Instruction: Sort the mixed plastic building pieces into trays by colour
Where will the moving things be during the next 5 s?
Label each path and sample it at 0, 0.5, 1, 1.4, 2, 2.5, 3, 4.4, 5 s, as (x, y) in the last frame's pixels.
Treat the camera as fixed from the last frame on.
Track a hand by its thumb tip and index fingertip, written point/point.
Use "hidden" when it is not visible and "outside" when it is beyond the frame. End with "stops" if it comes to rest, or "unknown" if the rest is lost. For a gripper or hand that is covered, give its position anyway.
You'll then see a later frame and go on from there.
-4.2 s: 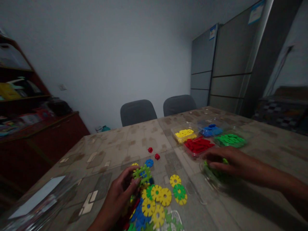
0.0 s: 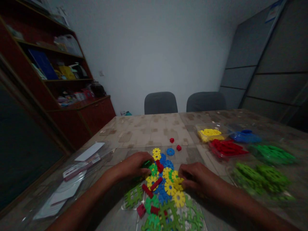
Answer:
bunch of yellow flower discs: (178, 182) (181, 174) (180, 190) (177, 192) (202, 147) (209, 133) hidden hidden hidden
left hand: (150, 174)/(156, 165) (149, 173)/(155, 164) (149, 172)/(156, 164) (149, 173)/(156, 164) (148, 172)/(155, 164) (148, 172)/(156, 163) (149, 174)/(156, 164) (153, 191)/(163, 177) (154, 190)/(162, 173)
right hand: (187, 184)/(187, 185) (183, 179)/(183, 179) (183, 208)/(177, 185) (183, 208)/(173, 185) (205, 150)/(202, 147) (215, 122)/(211, 122) (194, 211)/(185, 195) (181, 222)/(175, 219) outside/(185, 228)

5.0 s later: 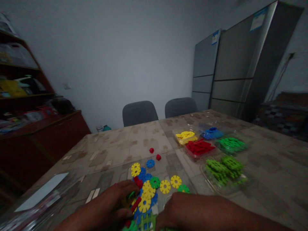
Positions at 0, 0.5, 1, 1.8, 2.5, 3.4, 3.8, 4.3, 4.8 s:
light green lattice piece: hidden (218, 148) (220, 156) (223, 160) (224, 163) (225, 163) hidden hidden hidden
left hand: (131, 216)/(141, 191) (133, 213)/(142, 188) (133, 211)/(144, 187) (136, 209)/(146, 189) (133, 208)/(141, 186) (136, 206)/(143, 188) (135, 206)/(143, 188) (122, 197)/(131, 183) (117, 206)/(129, 186)
right hand: outside (213, 150)/(210, 148) (219, 156)/(215, 151) (223, 162)/(217, 157) (231, 165)/(220, 156) (231, 163)/(230, 163) (225, 163)/(234, 171) (207, 179)/(201, 178) (167, 196)/(159, 197)

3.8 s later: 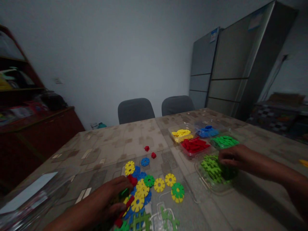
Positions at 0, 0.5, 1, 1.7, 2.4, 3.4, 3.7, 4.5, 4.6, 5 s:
green flower disc: (149, 180) (149, 180) (149, 180) (158, 178) hidden (185, 152) hidden hidden hidden hidden
green flower disc: (178, 190) (178, 190) (178, 190) (178, 190) (175, 191) (195, 156) hidden hidden hidden hidden
left hand: (127, 206)/(137, 187) (114, 197)/(124, 182) (108, 206)/(122, 186) (114, 206)/(126, 185) (116, 198)/(126, 185) (117, 196)/(126, 187) (118, 196)/(126, 188) (119, 198)/(130, 185) (121, 199)/(133, 187) (126, 195)/(136, 185)
right hand: (219, 161)/(227, 169) (201, 177)/(195, 176) (161, 195)/(152, 196) (162, 173)/(164, 180) (186, 196)/(172, 183) (191, 154)/(191, 152) unknown

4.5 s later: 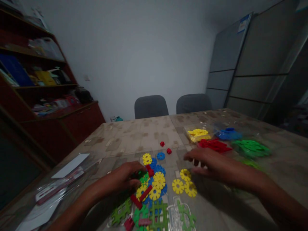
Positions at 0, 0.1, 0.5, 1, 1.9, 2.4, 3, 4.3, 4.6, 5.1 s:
bunch of yellow flower discs: (185, 184) (185, 184) (184, 184) (184, 185) (190, 193) (179, 189) (164, 188) (199, 133) hidden hidden
left hand: (138, 184)/(148, 174) (141, 184)/(151, 176) (146, 182)/(154, 175) (160, 189)/(166, 178) (155, 192)/(158, 183) (155, 192)/(160, 182) (156, 191)/(163, 167) (155, 187)/(161, 185) (150, 183)/(152, 184) (148, 187)/(154, 183)
right hand: (193, 170)/(186, 163) (194, 187)/(181, 173) (188, 170)/(184, 173) (190, 181)/(187, 173) (199, 201)/(190, 187) (184, 194)/(178, 182) (170, 195)/(164, 187) (213, 129)/(207, 128) (190, 159)/(184, 159) outside/(152, 208)

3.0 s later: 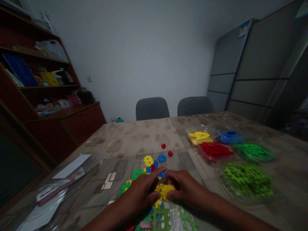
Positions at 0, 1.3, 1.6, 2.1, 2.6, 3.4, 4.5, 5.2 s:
bunch of yellow flower discs: (165, 191) (201, 136) hidden hidden hidden hidden hidden hidden
light green lattice piece: (160, 218) (160, 218) (160, 218) (159, 216) (164, 187) (168, 189) (231, 149) (247, 158)
left hand: (157, 194)/(165, 169) (157, 190)/(162, 188) (152, 186)/(153, 187) (149, 190)/(155, 185) (148, 190)/(155, 187) (147, 189)/(153, 187) (150, 189)/(156, 184) (149, 188)/(155, 184)
right hand: (171, 198)/(165, 190) (215, 132)/(209, 131) (192, 162)/(186, 162) outside/(154, 211) (167, 214)/(159, 212) (172, 195)/(174, 186) (227, 148)/(223, 150) (246, 155)/(238, 159)

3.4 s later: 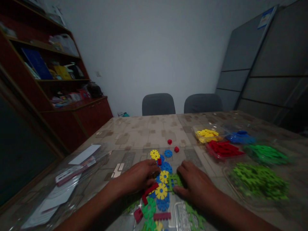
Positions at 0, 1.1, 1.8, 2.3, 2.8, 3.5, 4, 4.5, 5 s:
light green lattice piece: (174, 183) (243, 149) (259, 159) (261, 161) (259, 163) (265, 170) stops
right hand: (178, 189)/(179, 180) (238, 147)/(233, 149) (258, 156)/(249, 159) (267, 158)/(263, 164) (263, 160)/(254, 161) (262, 162)/(267, 167) unknown

